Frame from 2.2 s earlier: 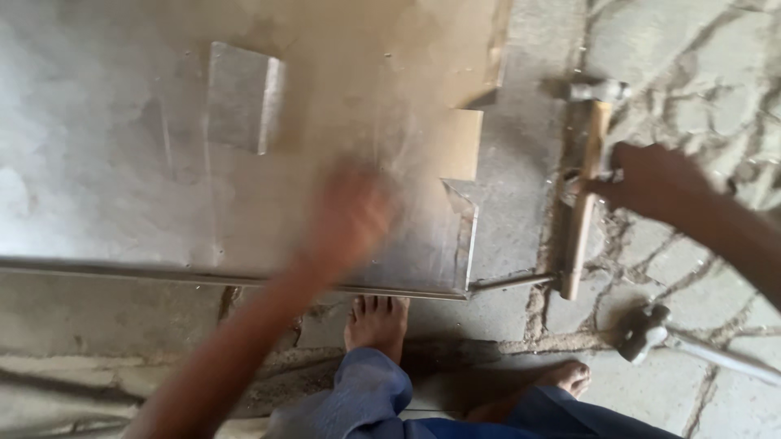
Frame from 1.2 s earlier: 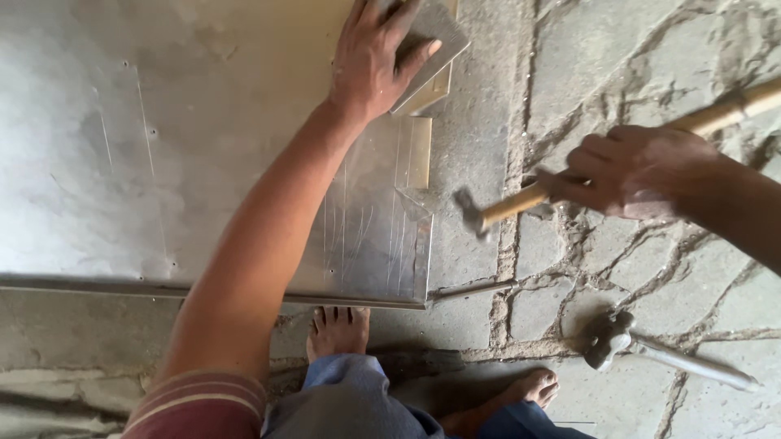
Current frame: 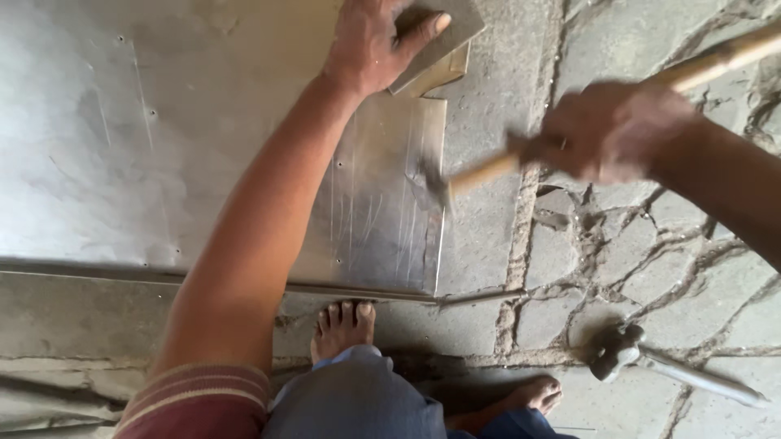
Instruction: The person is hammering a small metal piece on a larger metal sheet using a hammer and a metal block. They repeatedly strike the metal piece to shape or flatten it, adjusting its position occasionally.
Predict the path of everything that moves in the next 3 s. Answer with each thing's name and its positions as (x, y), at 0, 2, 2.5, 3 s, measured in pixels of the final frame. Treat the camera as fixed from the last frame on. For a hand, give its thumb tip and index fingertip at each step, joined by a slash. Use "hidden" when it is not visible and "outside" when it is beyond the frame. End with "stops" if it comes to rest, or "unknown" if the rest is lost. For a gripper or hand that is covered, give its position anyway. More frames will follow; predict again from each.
ball-peen hammer with wooden handle: (598, 119) (613, 68) (594, 82) (594, 83)
right hand: (521, 140)/(576, 162) (568, 108)/(613, 112) (535, 119)/(599, 135) (546, 132)/(564, 127)

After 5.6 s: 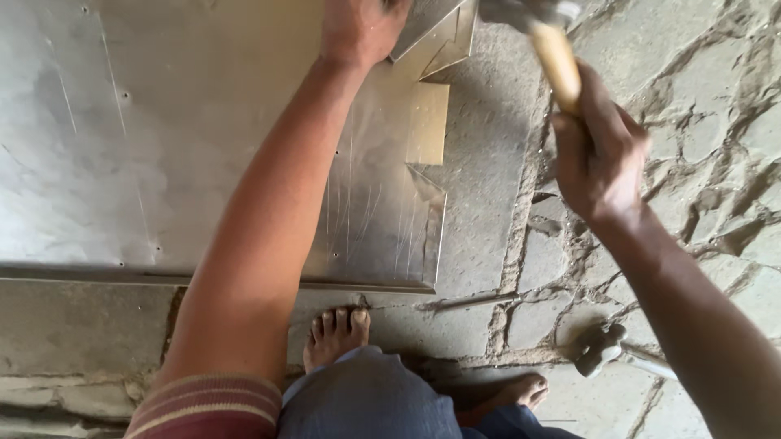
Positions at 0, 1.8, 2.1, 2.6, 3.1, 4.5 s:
ball-peen hammer with wooden handle: (574, 104) (557, 219) (570, 225) stops
rectangular metal block: hidden outside (415, 60) (417, 164) (414, 156) (414, 156)
right hand: (568, 105)/(555, 77) (572, 209)/(568, 208) (495, 186)/(512, 165) (484, 181)/(492, 173) (508, 177)/(514, 161) (488, 138)/(500, 132)

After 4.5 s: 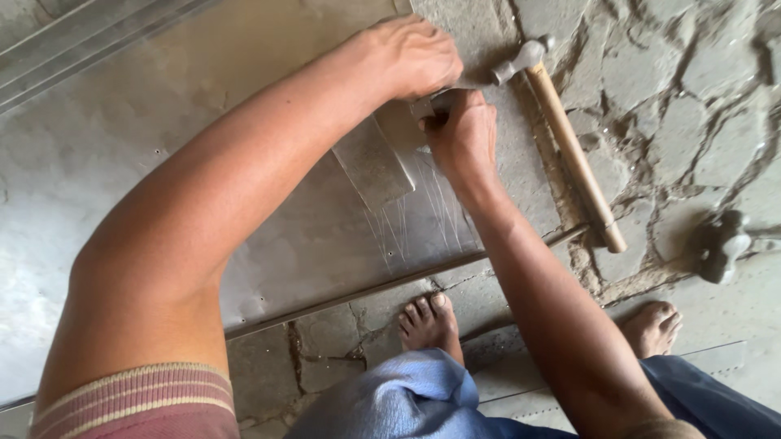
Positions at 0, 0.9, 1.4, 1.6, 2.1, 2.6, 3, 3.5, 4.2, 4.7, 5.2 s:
ball-peen hammer with wooden handle: (569, 140) (569, 140) (555, 125) (549, 137) (515, 190) (528, 163) (532, 132) (538, 162) (526, 155) (465, 159) (540, 175)
rectangular metal block: (372, 161) (372, 161) (372, 145) (376, 137) (378, 93) (383, 99) (383, 102) (381, 94) (371, 135) stops
left hand: (427, 75)/(424, 81) (438, 72)/(427, 82) (385, 131)/(330, 91) (388, 120)/(342, 92) (395, 80)/(358, 50) (390, 79)/(362, 52) (389, 84)/(360, 58) (386, 75)/(356, 48) (378, 120)/(351, 96) stops
right hand: (427, 119)/(434, 108) (457, 114)/(455, 104) (546, 147)/(565, 122) (552, 161)/(556, 133) (500, 207)/(511, 164) (517, 181)/(518, 151) (507, 150)/(504, 135) (515, 199)/(540, 153) (500, 202)/(540, 155) (473, 179)/(496, 126) (504, 212)/(545, 170)

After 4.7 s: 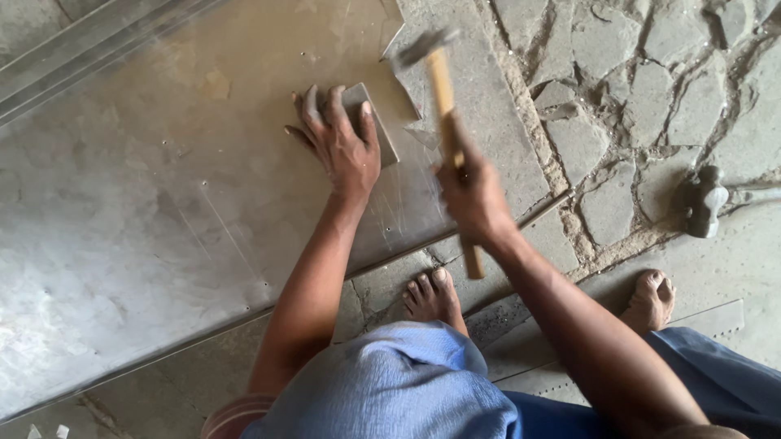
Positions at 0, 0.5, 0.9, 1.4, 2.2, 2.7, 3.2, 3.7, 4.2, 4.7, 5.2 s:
ball-peen hammer with wooden handle: (451, 144) (523, 154) (473, 165) (479, 107) (506, 141) (461, 137) (512, 95) (451, 122) (503, 132) (484, 161) (473, 157)
right hand: (458, 161)/(478, 108) (488, 190)/(525, 146) (450, 196)/(471, 145) (468, 153)/(480, 103) (486, 173)/(483, 134) (470, 161)/(457, 131) (485, 134)/(500, 98) (461, 136)/(448, 103) (487, 165)/(487, 135) (486, 181)/(475, 152) (472, 175)/(461, 141)

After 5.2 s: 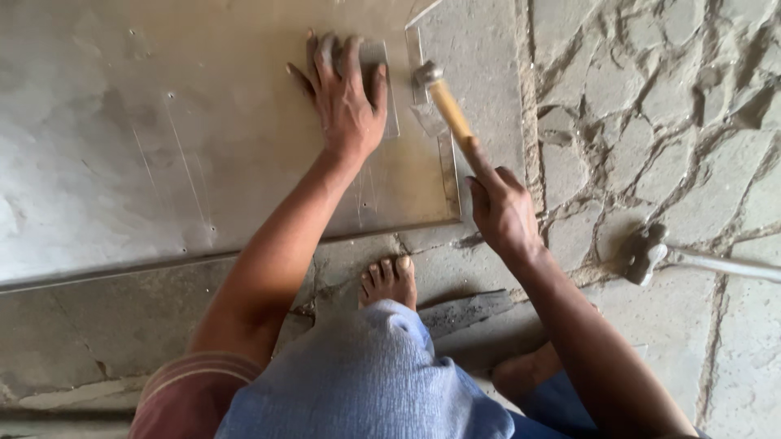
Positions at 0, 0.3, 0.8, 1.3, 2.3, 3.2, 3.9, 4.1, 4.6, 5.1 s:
ball-peen hammer with wooden handle: (476, 156) (473, 128) (473, 108) (473, 144) (555, 170) (555, 170) (555, 170) (555, 170) (542, 177) (503, 191)
rectangular metal block: (369, 89) (370, 90) (370, 93) (372, 89) (365, 138) (365, 138) (365, 138) (365, 138) (378, 89) (388, 61)
left hand: (381, 69)/(357, 35) (383, 70)/(361, 36) (383, 72)/(361, 38) (384, 69)/(361, 36) (400, 61)/(407, 33) (430, 55)/(439, 60) (448, 45)/(441, 55) (443, 51)/(440, 61) (410, 66)/(382, 24) (415, 34)/outside
right hand: (476, 173)/(480, 137) (469, 159)/(479, 117) (473, 137)/(481, 94) (471, 172)/(473, 132) (489, 159)/(495, 131) (444, 99)/(451, 100) (450, 102)/(459, 100) (451, 104)/(468, 87) (542, 163)/(552, 127) (505, 171)/(509, 141)

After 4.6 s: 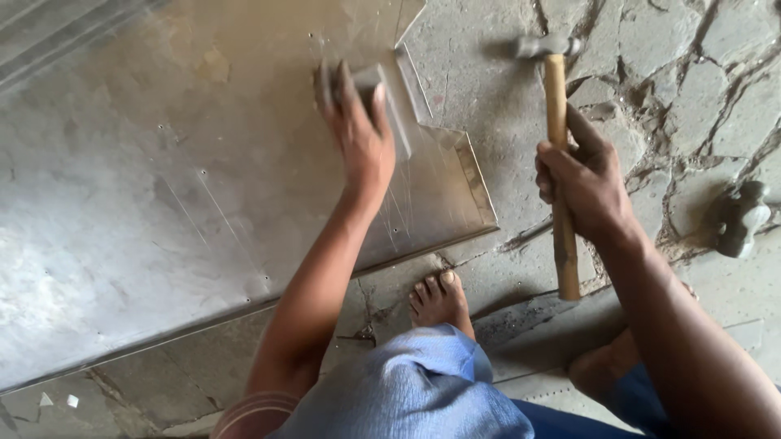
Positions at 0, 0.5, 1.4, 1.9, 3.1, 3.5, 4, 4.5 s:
ball-peen hammer with wooden handle: (559, 161) (510, 188) (552, 118) (538, 142) (501, 141) (483, 177) (479, 169) (463, 125)
rectangular metal block: (372, 112) (374, 84) (375, 129) (380, 156) (381, 59) (379, 55) (377, 71) (373, 70)
left hand: (380, 90)/(340, 62) (374, 60)/(344, 32) (379, 105)/(354, 83) (386, 137)/(360, 115) (377, 30)/(351, 5) (374, 28)/(347, 4) (375, 43)/(350, 19) (363, 42)/(335, 21)
right hand: (549, 149)/(559, 102) (501, 169)/(506, 133) (539, 102)/(582, 44) (523, 146)/(569, 101) (488, 130)/(507, 82) (460, 170)/(478, 120) (459, 163)/(474, 114) (436, 118)/(455, 66)

